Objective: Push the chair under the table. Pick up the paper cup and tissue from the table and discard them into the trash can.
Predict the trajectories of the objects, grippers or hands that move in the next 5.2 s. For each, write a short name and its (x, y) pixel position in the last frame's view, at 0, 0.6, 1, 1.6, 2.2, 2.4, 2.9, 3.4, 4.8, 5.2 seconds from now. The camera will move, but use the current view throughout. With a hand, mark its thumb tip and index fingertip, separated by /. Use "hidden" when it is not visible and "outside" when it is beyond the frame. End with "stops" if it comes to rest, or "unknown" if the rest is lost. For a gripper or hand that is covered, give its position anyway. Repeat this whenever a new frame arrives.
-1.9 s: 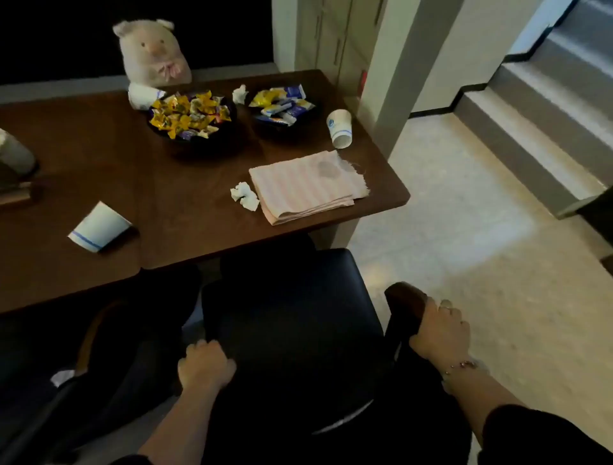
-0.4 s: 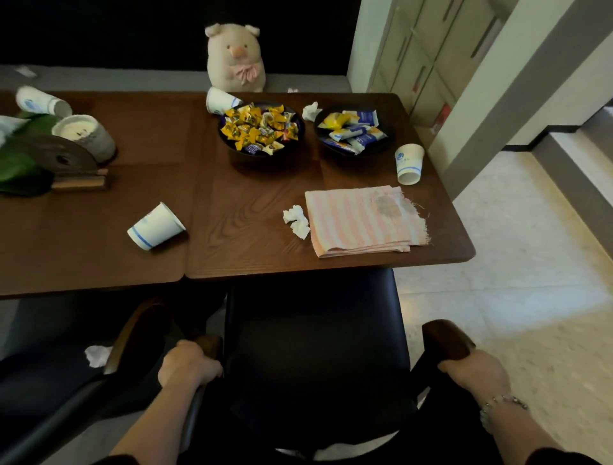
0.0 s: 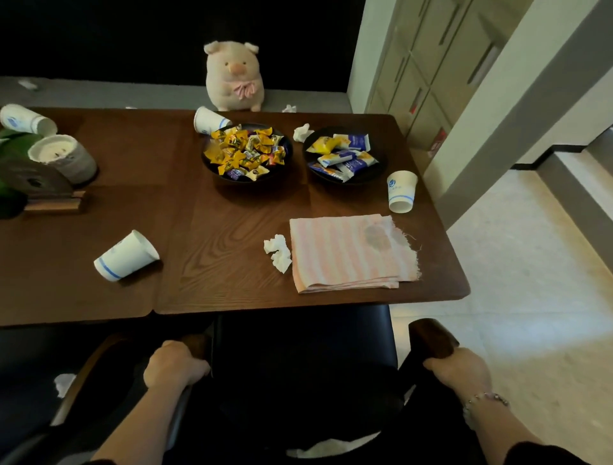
black armchair with wooden arms: (306, 379) (307, 373) (307, 378) (312, 381) (313, 361) stops
crumpled white tissue: (278, 252) (278, 252) (278, 252) (278, 252) (278, 252) (278, 252) (278, 252) (278, 252) (284, 222) (276, 221)
white paper cup with blue print: (401, 191) (401, 191) (401, 191) (401, 191) (401, 191) (401, 191) (401, 191) (401, 191) (395, 185) (382, 191)
left hand: (207, 366)/(172, 358) (219, 357)/(182, 352) (214, 366)/(176, 360) (219, 366)/(182, 358) (128, 309)/(128, 313) (119, 303)/(124, 311) (234, 265)/(230, 244) (290, 256)/(292, 228) (287, 219)/(286, 217) (277, 217)/(276, 214)
right hand: (426, 358)/(441, 363) (416, 329)/(432, 325) (411, 328)/(426, 325) (415, 337)/(435, 333) (241, 281)/(249, 271) (230, 260)/(238, 250) (295, 262)/(298, 248) (364, 255)/(366, 252) (386, 201)/(409, 176) (364, 204)/(396, 184)

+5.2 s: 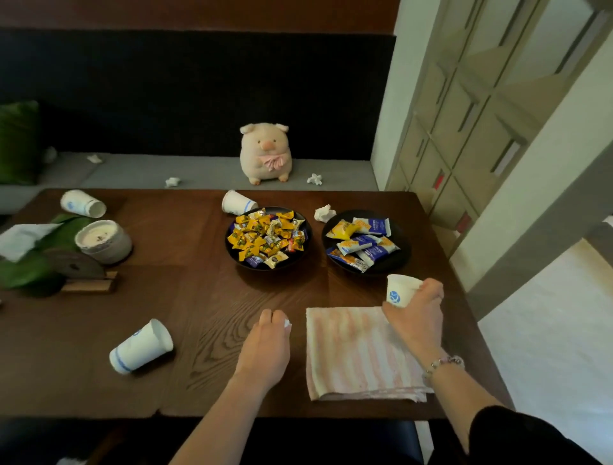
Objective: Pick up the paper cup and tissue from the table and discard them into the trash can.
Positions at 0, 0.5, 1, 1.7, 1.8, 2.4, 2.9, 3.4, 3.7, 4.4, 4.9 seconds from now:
crumpled white tissue: (287, 324) (167, 391) (57, 427) outside outside outside outside outside outside outside outside
white paper cup with blue print: (402, 291) (264, 326) (217, 351) (142, 394) (142, 394) hidden hidden hidden hidden hidden hidden
left hand: (289, 317)/(289, 312) (185, 368)/(186, 367) (95, 401)/(103, 390) outside outside outside outside (16, 446)/(24, 445) outside outside outside
right hand: (383, 302)/(418, 282) (256, 350)/(281, 303) (216, 367)/(243, 312) (0, 464)/outside outside outside outside/(58, 447) outside/(74, 464) outside outside outside

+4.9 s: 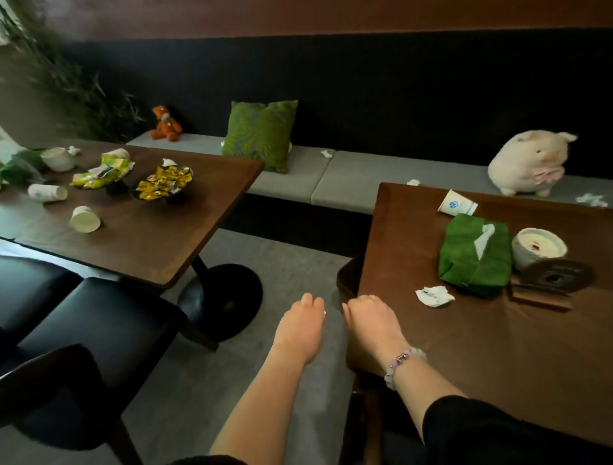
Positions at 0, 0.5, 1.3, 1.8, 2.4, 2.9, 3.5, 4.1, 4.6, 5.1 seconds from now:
crumpled white tissue: (324, 313) (267, 254) (317, 194) (344, 213) (350, 258) hidden hidden hidden (326, 241) (333, 248)
crumpled white tissue: hidden hidden hidden hidden (365, 270) hidden hidden hidden (347, 251) (340, 254)
brown square trash can: (349, 280) (349, 280) (349, 280) (349, 280) (349, 280) (368, 276) (363, 276) (335, 268) (335, 257) (335, 257)
left hand: (322, 308)/(318, 305) (265, 250)/(267, 247) (318, 193)/(320, 193) (342, 212)/(347, 215) (353, 256)/(349, 260) (353, 260)/(349, 261) (344, 261)/(339, 264) (314, 255)/(310, 260) (325, 243)/(326, 240) (331, 253)/(329, 243)
right hand: (343, 299)/(349, 307) (290, 247)/(299, 254) (336, 197)/(339, 202) (351, 221)/(355, 228) (365, 265)/(371, 270) (368, 286)/(371, 297) (374, 286)/(376, 294) (356, 276)/(353, 281) (346, 251)/(351, 249) (341, 251)/(352, 250)

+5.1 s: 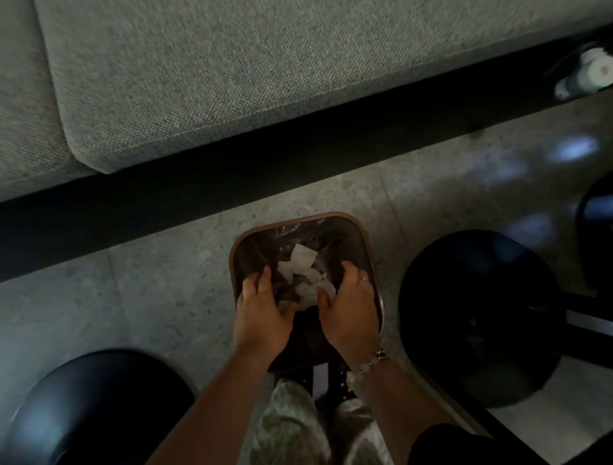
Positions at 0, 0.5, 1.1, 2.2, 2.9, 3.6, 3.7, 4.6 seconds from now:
left hand: (294, 298)/(263, 260) (252, 120)/(262, 101) unknown

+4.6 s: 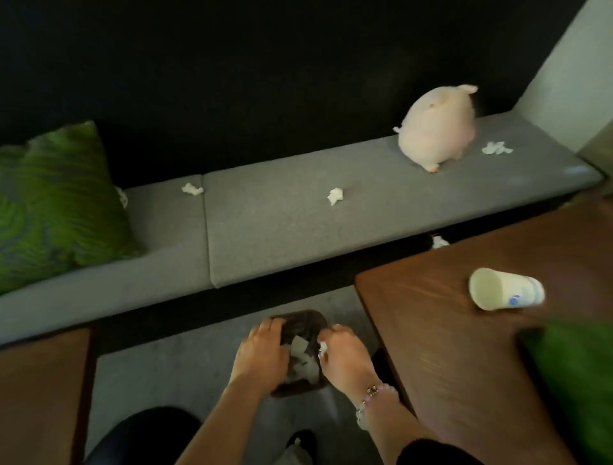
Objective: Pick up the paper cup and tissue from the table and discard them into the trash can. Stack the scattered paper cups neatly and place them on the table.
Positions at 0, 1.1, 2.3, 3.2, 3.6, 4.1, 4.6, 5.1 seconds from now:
white paper cup with blue print: (506, 290) hidden (514, 292) outside outside outside hidden hidden
left hand: (288, 340)/(285, 312) (276, 314)/(275, 295) (512, 328)/(499, 270) outside outside outside unknown
right hand: (321, 348)/(316, 333) (287, 318)/(290, 305) outside outside outside unknown

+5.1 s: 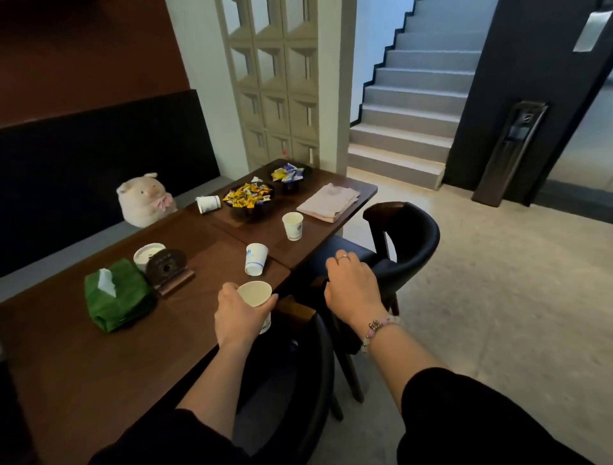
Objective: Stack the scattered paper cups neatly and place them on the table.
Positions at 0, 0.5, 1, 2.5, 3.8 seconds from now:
white paper cup with blue print: (256, 259) (256, 259) (256, 259) (281, 183) (290, 186)
white paper cup with blue print: (256, 301) (273, 259) (239, 269) (258, 218) (264, 217)
left hand: (276, 291)/(238, 289) (286, 249)/(258, 252) (249, 254)/(222, 267) (268, 212)/(244, 216) (276, 217)/(248, 209)
right hand: (326, 274)/(326, 262) (326, 235)/(326, 224) (277, 241)/(279, 230) (284, 197)/(277, 180) (297, 203)/(292, 184)

